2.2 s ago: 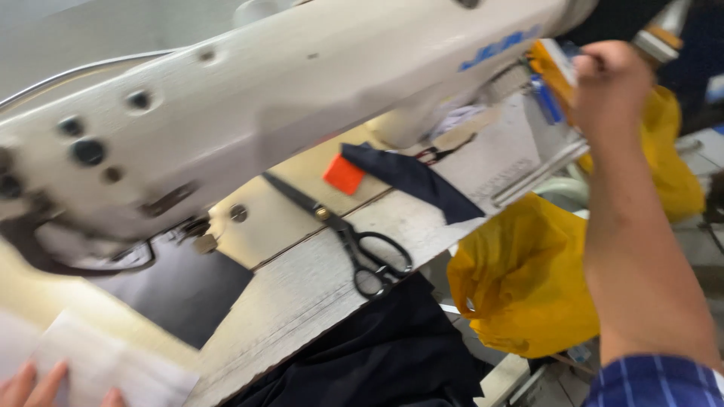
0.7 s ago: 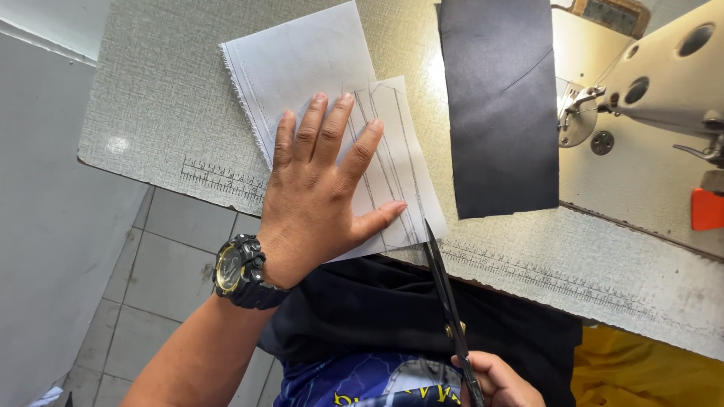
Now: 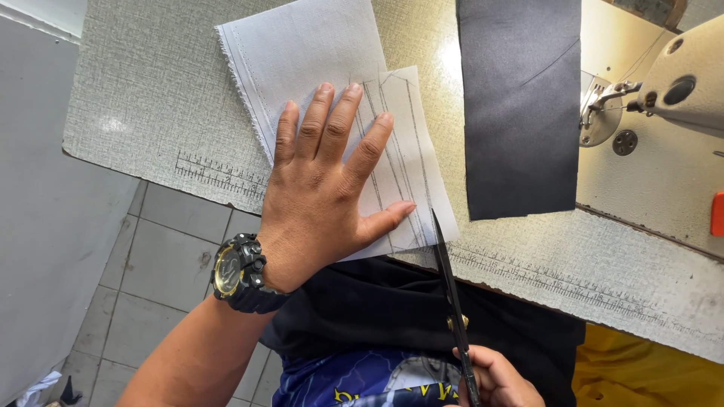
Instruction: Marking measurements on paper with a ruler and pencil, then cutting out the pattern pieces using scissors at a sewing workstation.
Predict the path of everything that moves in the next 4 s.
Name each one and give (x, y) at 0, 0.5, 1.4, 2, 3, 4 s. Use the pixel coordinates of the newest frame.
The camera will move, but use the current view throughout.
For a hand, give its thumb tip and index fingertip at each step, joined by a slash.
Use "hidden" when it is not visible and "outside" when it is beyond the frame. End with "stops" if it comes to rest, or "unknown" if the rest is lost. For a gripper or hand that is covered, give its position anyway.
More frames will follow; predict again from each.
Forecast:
black tailor's scissors: (456, 317) (453, 317) (451, 299) (453, 290) (452, 278) (520, 325)
white pattern sheet: (334, 124) (334, 126) (340, 151) (344, 165) (344, 176) (302, 118)
left hand: (416, 207)/(388, 121) (414, 208)/(388, 122) (400, 213)/(393, 152) (403, 229)/(399, 167) (404, 245)/(400, 185) (369, 172)/(354, 106)
right hand: (454, 401)/(454, 352) (434, 406)/(446, 354) (426, 382)/(442, 337) (425, 373)/(443, 324) (417, 352)/(437, 307) (508, 403)/(532, 343)

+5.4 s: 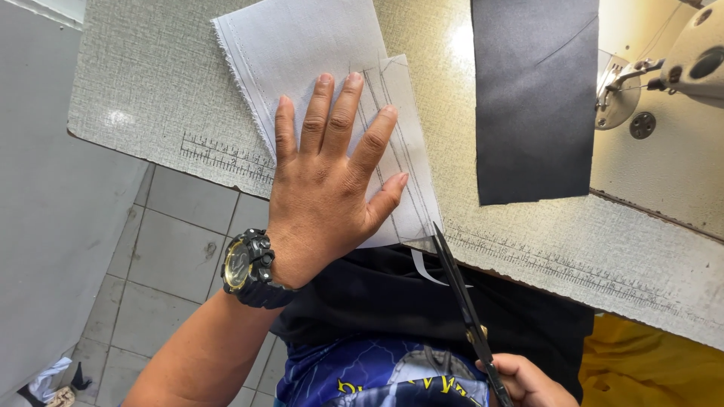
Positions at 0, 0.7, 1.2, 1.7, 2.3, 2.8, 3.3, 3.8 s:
black tailor's scissors: (473, 326) (467, 318) (466, 317) (462, 309) (459, 301) (457, 293) (455, 282) (444, 264)
white pattern sheet: (328, 119) (327, 120) (329, 120) (330, 123) (335, 132) (337, 136) (340, 145) (344, 152)
left hand: (405, 176)/(390, 113) (406, 176)/(391, 113) (408, 178)/(393, 114) (400, 173)/(392, 119) (398, 176)/(388, 110) (400, 183)/(389, 116) (398, 189)/(392, 126) (395, 196)/(383, 131)
right hand: (487, 400)/(474, 365) outside/(468, 354) (456, 404)/(467, 355) (447, 393)/(461, 347) (441, 384)/(453, 341) (437, 374)/(450, 332) (432, 362)/(451, 320) (420, 343)/(440, 302)

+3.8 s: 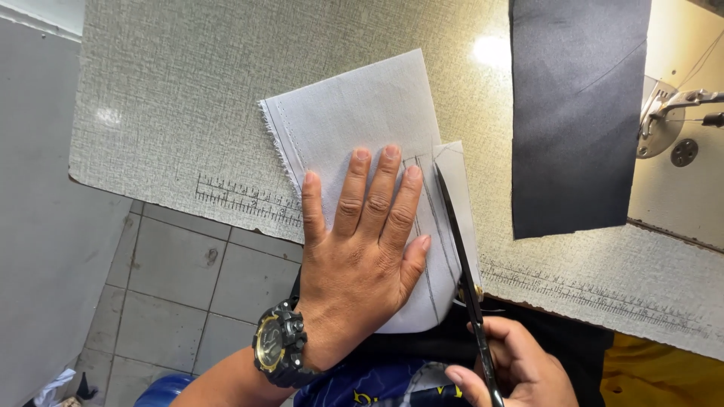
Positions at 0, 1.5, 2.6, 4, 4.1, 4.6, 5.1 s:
black tailor's scissors: (469, 289) (459, 227) (500, 292) (504, 286) (508, 289) (557, 316) (610, 341)
white pattern sheet: (373, 192) (357, 148) (341, 118) hidden hidden (242, 130) (242, 130)
curled white pattern strip: hidden hidden (507, 236) (564, 275) (562, 284) (583, 315) (601, 272)
left hand: (429, 237)/(417, 171) (421, 230)/(421, 172) (411, 191)/(400, 132) (464, 318)/(451, 304) (462, 319)/(451, 315) (525, 380)/(529, 331) (531, 353)/(561, 337)
right hand: (449, 374)/(467, 329) (436, 301)/(456, 278) (495, 377)/(511, 331) (501, 367)/(502, 324) (507, 376)/(506, 327) (537, 401)/(546, 350) outside/(588, 378)

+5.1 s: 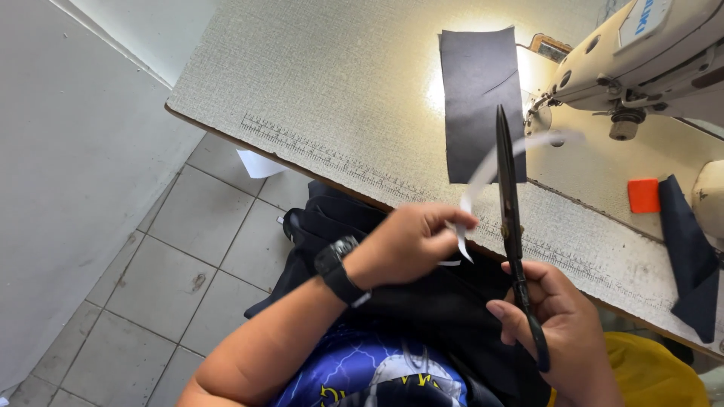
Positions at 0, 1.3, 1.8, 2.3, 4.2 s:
black tailor's scissors: (512, 235) (273, 39) (270, 29) (268, 19) (418, 273)
white pattern sheet: (260, 164) (260, 164) (256, 148) (132, 96) (301, 96)
curled white pattern strip: (491, 165) hidden hidden hidden (392, 53)
left hand: (456, 235)/(476, 225) (256, 176)/(257, 180) (254, 163)/(252, 168) (177, 121)/(166, 116) (349, 197)/(341, 122)
right hand: (491, 306)/(504, 273) (249, 90)/(259, 70) unknown

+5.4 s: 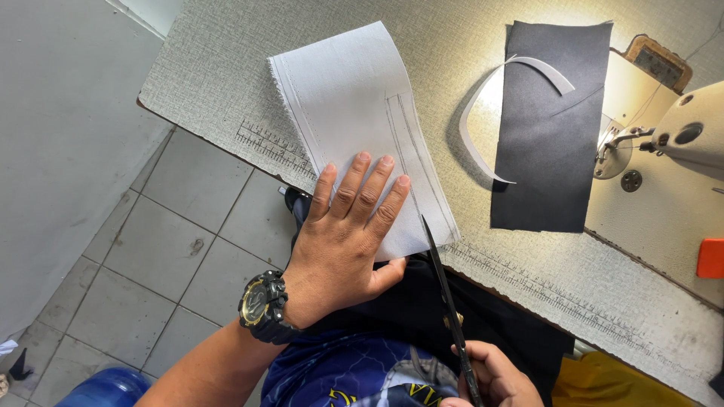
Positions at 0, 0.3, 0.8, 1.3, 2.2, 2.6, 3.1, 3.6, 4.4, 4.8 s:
black tailor's scissors: (452, 317) (452, 314) (452, 314) (450, 306) (447, 300) (445, 295) (443, 295) (436, 279) (425, 249) (423, 234)
white pattern sheet: (362, 145) (361, 144) (361, 144) (368, 155) (372, 171) (375, 177) (376, 182) (374, 194) stops
left hand: (404, 261)/(407, 182) (405, 260)/(408, 181) (406, 261)/(407, 181) (411, 273)/(411, 193) (393, 187)/(400, 141) (396, 196)/(402, 150) (386, 190)/(382, 139) (386, 199)/(385, 150) (386, 213)/(386, 162) (383, 215)/(386, 166)
right hand: (440, 406)/(450, 349) (438, 403)/(448, 348) (438, 400)/(449, 351) (432, 384)/(446, 345) (429, 380)/(443, 341) (427, 373)/(441, 337) (427, 375)/(440, 339) (417, 354)/(434, 319) (401, 321)/(416, 290) (399, 302)/(416, 276)

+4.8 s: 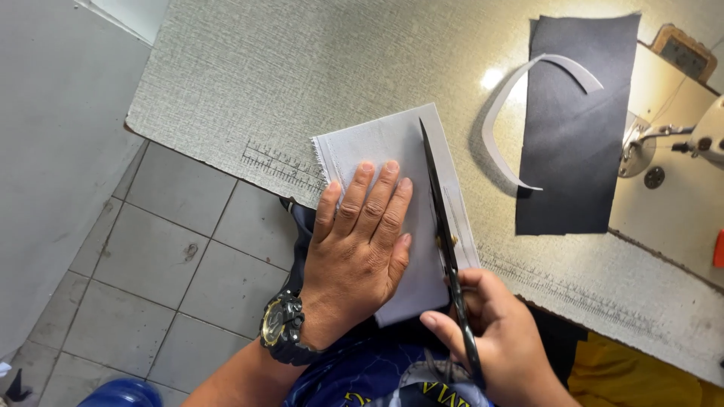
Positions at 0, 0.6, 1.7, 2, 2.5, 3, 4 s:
black tailor's scissors: (448, 249) (453, 186) (630, 310) (711, 292) (707, 265) outside outside
white pattern sheet: (396, 215) (369, 150) (405, 74) (429, 13) (289, 54) (286, 359) (597, 364)
straight white pattern strip: hidden (469, 165) (469, 165) (510, 108) (523, 112) stops
left hand: (408, 234)/(409, 183) (391, 163)/(401, 103) (479, 129)/(457, 86) (482, 18)/outside (346, 105)/(271, 12) (257, 345)/(276, 347) outside/(559, 316)
right hand: (426, 318)/(439, 288) (433, 249)/(446, 228) (582, 369)/(609, 331) (638, 333)/(720, 287) (667, 300)/(721, 262) outside/(683, 329) outside/(636, 366)

